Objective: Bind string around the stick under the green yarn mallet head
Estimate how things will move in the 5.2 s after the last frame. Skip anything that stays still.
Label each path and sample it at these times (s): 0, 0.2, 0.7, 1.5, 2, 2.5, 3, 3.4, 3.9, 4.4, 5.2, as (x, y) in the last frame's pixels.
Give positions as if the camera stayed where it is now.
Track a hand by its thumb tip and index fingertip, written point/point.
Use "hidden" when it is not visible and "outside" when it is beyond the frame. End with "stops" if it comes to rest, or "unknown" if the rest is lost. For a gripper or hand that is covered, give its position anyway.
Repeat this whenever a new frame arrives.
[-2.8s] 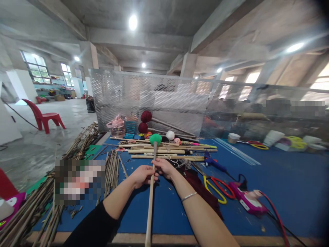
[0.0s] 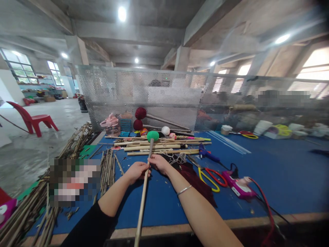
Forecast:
bamboo stick with green yarn head: (146, 178) (144, 178) (144, 178) (146, 177) (139, 178) (140, 177) (139, 176) (131, 179) (130, 179) (135, 174) (146, 166)
thin gray string: hidden hidden hidden hidden hidden hidden hidden (154, 198) (182, 206) (156, 207) (149, 192)
left hand: (152, 165)/(151, 168) (151, 166)/(148, 166) (151, 166)/(148, 167) (152, 164)/(148, 163) (146, 160)/(145, 164) (151, 162)/(147, 164) (145, 157)/(147, 161) (140, 155)/(142, 156) (141, 158)/(141, 156) (146, 158)/(146, 154) (152, 157)/(155, 156)
right hand: (147, 159)/(150, 161) (146, 159)/(149, 161) (147, 161)/(149, 162) (148, 160)/(149, 159) (145, 160)/(146, 161) (147, 159)/(148, 161) (146, 162)/(146, 161) (173, 244)/outside unknown

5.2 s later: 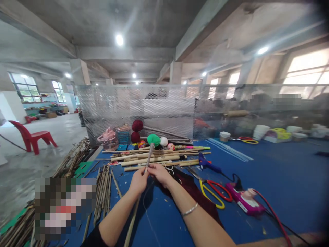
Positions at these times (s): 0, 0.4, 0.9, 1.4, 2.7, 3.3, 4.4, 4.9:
bamboo stick with green yarn head: (143, 183) (142, 184) (141, 185) (142, 184) (145, 185) (145, 188) stops
thin gray string: (147, 213) (159, 204) (159, 212) (159, 213) (159, 215) (162, 216) (164, 218) (165, 218)
left hand: (149, 171)/(152, 171) (150, 176)/(149, 172) (149, 172)/(145, 173) (148, 169)/(146, 172) (148, 169)/(150, 176) stops

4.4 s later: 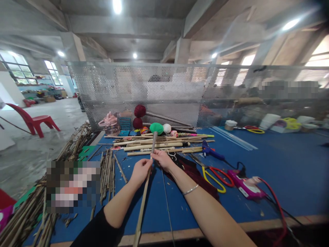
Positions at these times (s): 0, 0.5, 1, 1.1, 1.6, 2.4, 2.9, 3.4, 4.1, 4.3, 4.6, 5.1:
thin gray string: (167, 200) (168, 200) (168, 200) (168, 200) (169, 199) (170, 200) (172, 201) (171, 202) (172, 202) (171, 202) (173, 202) (174, 207)
left hand: (154, 160)/(152, 164) (155, 159)/(153, 163) (154, 160)/(152, 165) (155, 162)/(151, 166) (155, 159)/(156, 162) (156, 163)/(152, 158) (155, 160)/(152, 158) (152, 160)/(151, 152) (154, 159)/(150, 159) (152, 157)/(152, 161) (153, 158)/(152, 162) (156, 167)/(151, 163)
right hand: (150, 153)/(152, 156) (151, 152)/(154, 154) (153, 152)/(155, 154) (152, 152)/(155, 153) (154, 151)/(154, 152) (151, 153)/(153, 156) (152, 154)/(152, 156) (151, 156)/(149, 153) (151, 154)/(151, 154) (153, 152)/(151, 152) (153, 153)/(153, 155) (146, 160)/(153, 163)

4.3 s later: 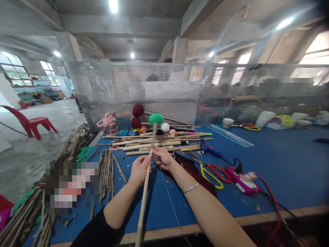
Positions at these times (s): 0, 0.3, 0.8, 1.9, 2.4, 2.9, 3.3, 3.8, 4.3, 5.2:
bamboo stick with green yarn head: (149, 167) (147, 171) (150, 178) stops
thin gray string: (170, 199) (172, 200) (173, 205) (174, 201) (174, 202) (174, 201) (174, 198) (175, 201) stops
left hand: (151, 155)/(151, 160) (152, 157)/(151, 161) (155, 166)/(150, 161) stops
right hand: (152, 150)/(150, 151) (151, 152)/(152, 154) (145, 159)/(151, 162) stops

